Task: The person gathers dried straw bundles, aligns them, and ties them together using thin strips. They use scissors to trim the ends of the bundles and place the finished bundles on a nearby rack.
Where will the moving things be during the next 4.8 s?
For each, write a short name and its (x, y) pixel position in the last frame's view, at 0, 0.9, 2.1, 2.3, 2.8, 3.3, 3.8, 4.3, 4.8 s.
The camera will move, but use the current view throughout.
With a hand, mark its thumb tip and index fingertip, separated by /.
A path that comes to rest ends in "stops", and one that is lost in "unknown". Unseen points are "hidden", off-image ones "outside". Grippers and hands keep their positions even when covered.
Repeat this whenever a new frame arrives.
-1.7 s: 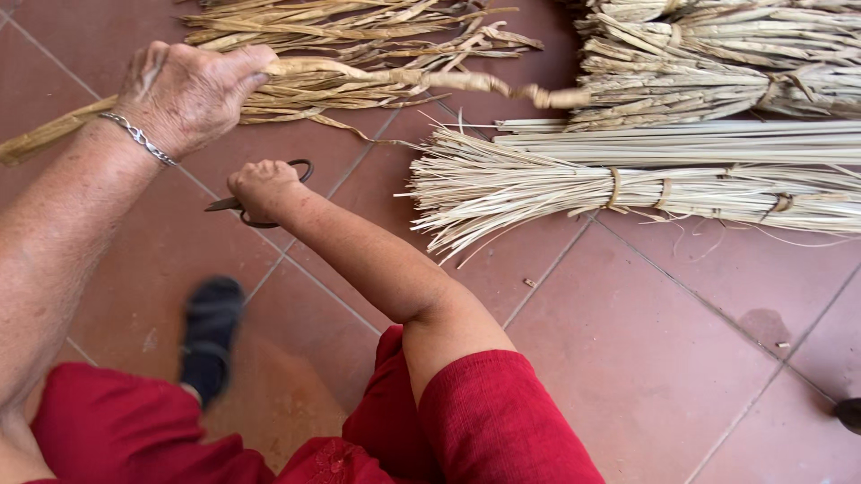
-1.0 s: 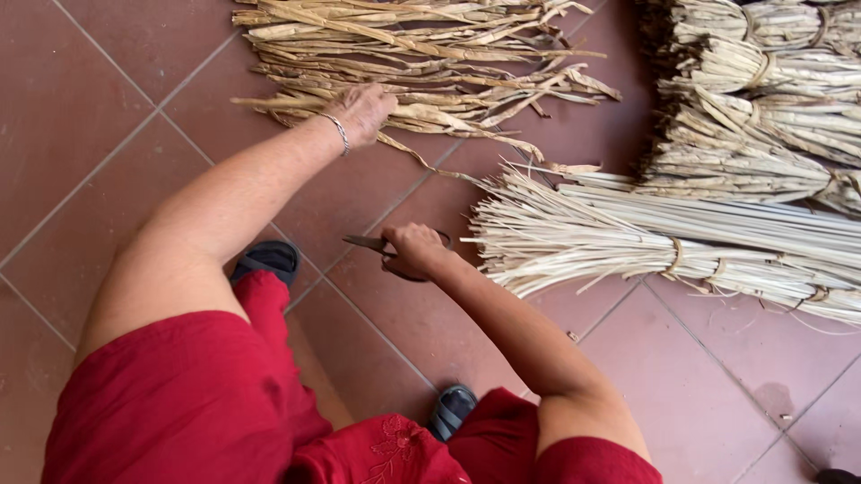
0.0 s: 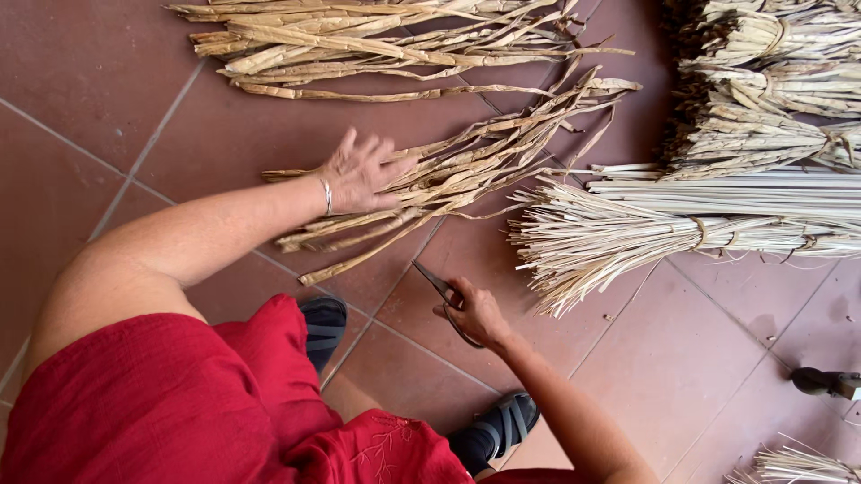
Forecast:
black metal scissors: (448, 296) (434, 317) (430, 315) (429, 315) (431, 313) (461, 289) (549, 190) (550, 219) (443, 277)
bunch of tan dried stalks: (437, 177) (414, 182) (397, 139) (398, 132) (390, 124) (400, 111) (410, 118) (406, 125) (399, 145)
left hand: (395, 197)/(412, 150) (365, 133)/(376, 116) (414, 41)/(410, 26) (409, 28)/(406, 14) (402, 35)/(407, 6) (418, 64)/(420, 49) (411, 106)/(419, 87) (417, 98)/(422, 79) (384, 156)/(384, 80)
right hand: (436, 309)/(449, 284) (420, 322)/(439, 307) (415, 318)/(436, 303) (414, 317)/(436, 304) (415, 317)/(437, 303) (457, 281)/(458, 268) (594, 191)/(537, 162) (574, 217)/(532, 200) (430, 286)/(453, 263)

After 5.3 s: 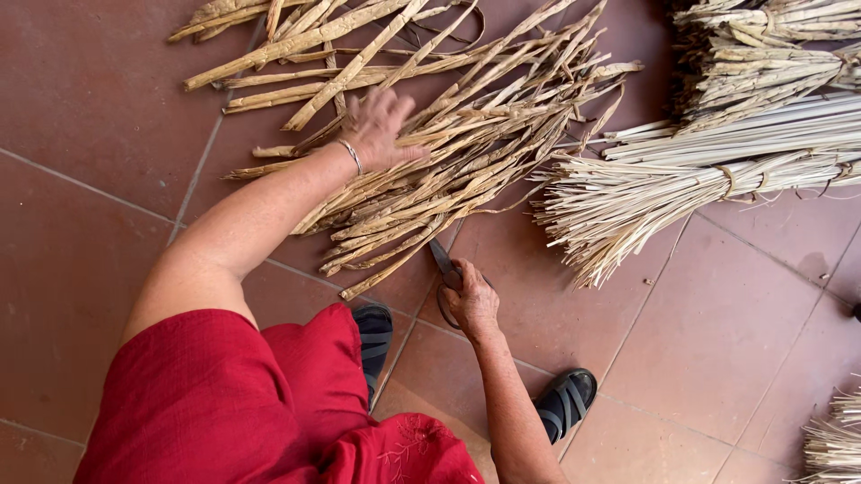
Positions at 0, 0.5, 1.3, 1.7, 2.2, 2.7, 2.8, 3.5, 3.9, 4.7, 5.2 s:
bunch of tan dried stalks: (424, 161) (427, 154) (428, 155) (428, 155) (425, 168) (428, 150) (419, 139) (530, 102) (656, 51) (552, 102) (562, 67)
left hand: (423, 153)/(406, 106) (390, 103)/(393, 105) (344, 47)/(353, 23) unknown
right hand: (444, 290)/(454, 262) (445, 289)/(457, 262) (444, 286)/(455, 261) (444, 286)/(456, 261) (438, 282)/(451, 257) (431, 276)/(444, 250) (449, 283)/(462, 258) (549, 82)/(577, 53) (653, 12)/outside (554, 101)/(573, 48) (529, 90)/(567, 27)

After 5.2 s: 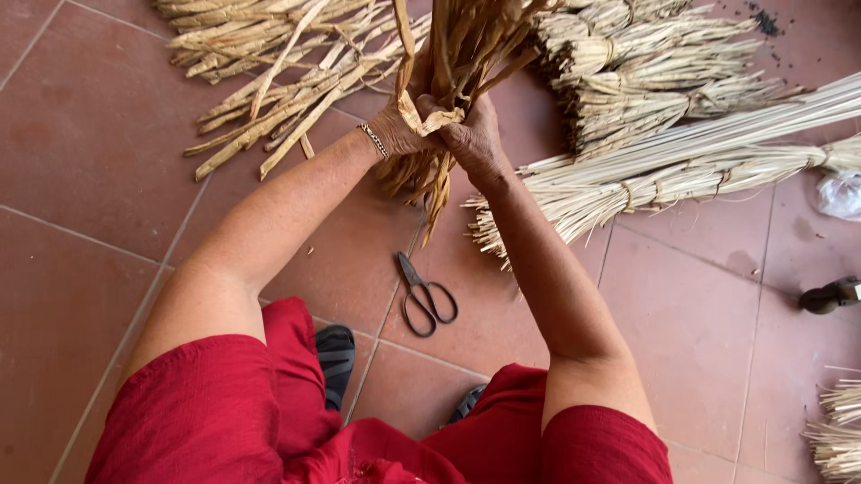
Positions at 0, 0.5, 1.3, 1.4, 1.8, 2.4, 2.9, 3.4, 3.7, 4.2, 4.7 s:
bunch of tan dried stalks: (444, 94) (435, 116) (383, 152) (394, 154) (404, 182) (371, 183) (378, 199) (371, 204) (345, 196) (301, 171) (294, 172)
left hand: (472, 131)/(476, 58) (466, 139)/(473, 98) (401, 187)/(412, 161) (398, 197)/(405, 171) (400, 228)/(393, 213) (367, 222)/(357, 214) (368, 240)/(359, 229) (344, 242)/(336, 231) (318, 236)/(312, 223) (300, 215)/(295, 206) (293, 213)/(285, 206)
right hand: (423, 108)/(448, 74) (410, 122)/(432, 88) (414, 165)/(422, 134) (442, 146)/(448, 115) (581, 85)/(567, 98) (558, 125)/(568, 130) (543, 144)/(548, 141) (573, 169)/(574, 160) (584, 159)/(584, 156) (405, 298)/(426, 279) (425, 304)/(433, 286)

